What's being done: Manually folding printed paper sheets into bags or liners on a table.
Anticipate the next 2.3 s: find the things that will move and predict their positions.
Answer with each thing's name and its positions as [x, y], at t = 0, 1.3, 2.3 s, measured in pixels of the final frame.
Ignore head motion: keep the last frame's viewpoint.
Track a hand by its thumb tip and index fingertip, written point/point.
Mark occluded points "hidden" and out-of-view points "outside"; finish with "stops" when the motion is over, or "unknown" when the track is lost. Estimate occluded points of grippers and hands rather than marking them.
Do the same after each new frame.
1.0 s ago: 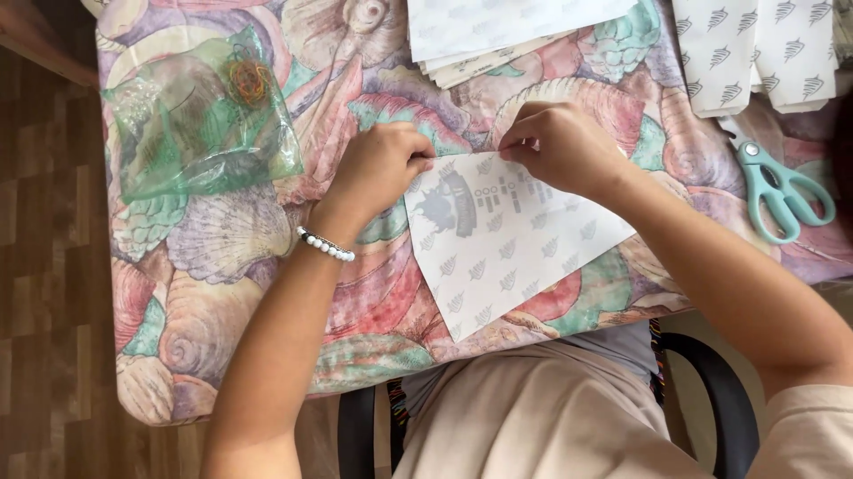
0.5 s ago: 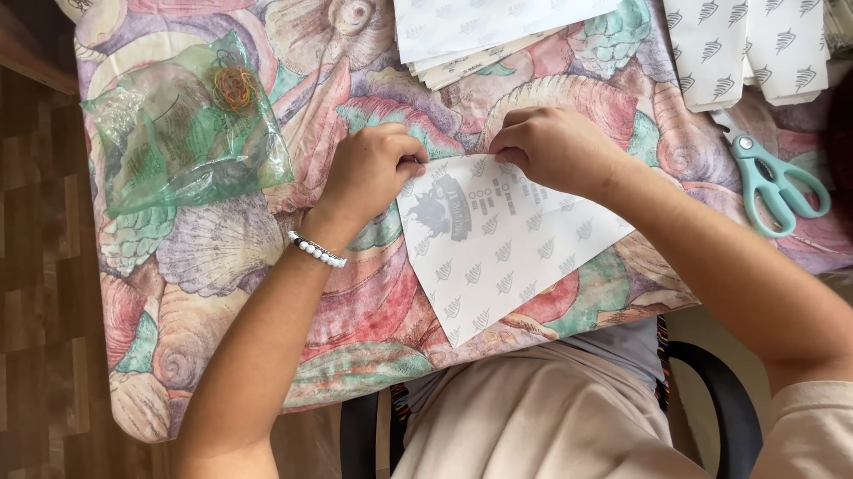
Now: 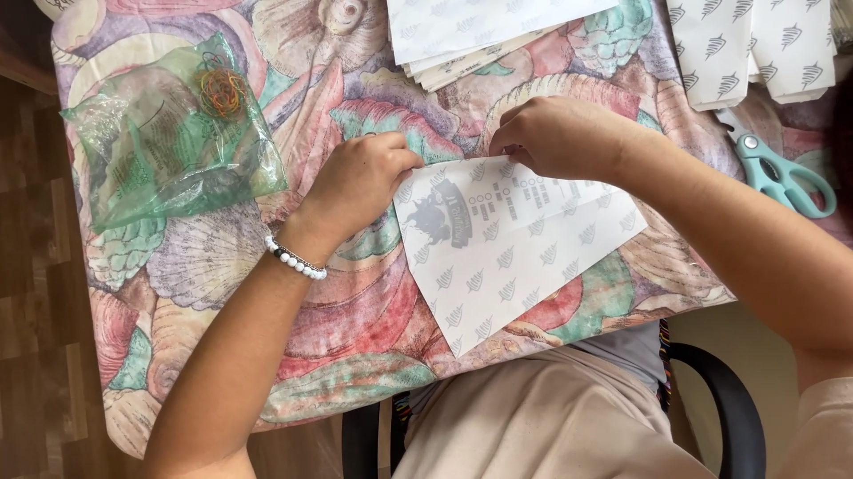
left hand: [408, 169]/[414, 173] [404, 169]/[418, 166] [423, 178]/[423, 183]
right hand: [511, 160]/[501, 161] [504, 160]/[501, 165] [515, 174]/[487, 177]

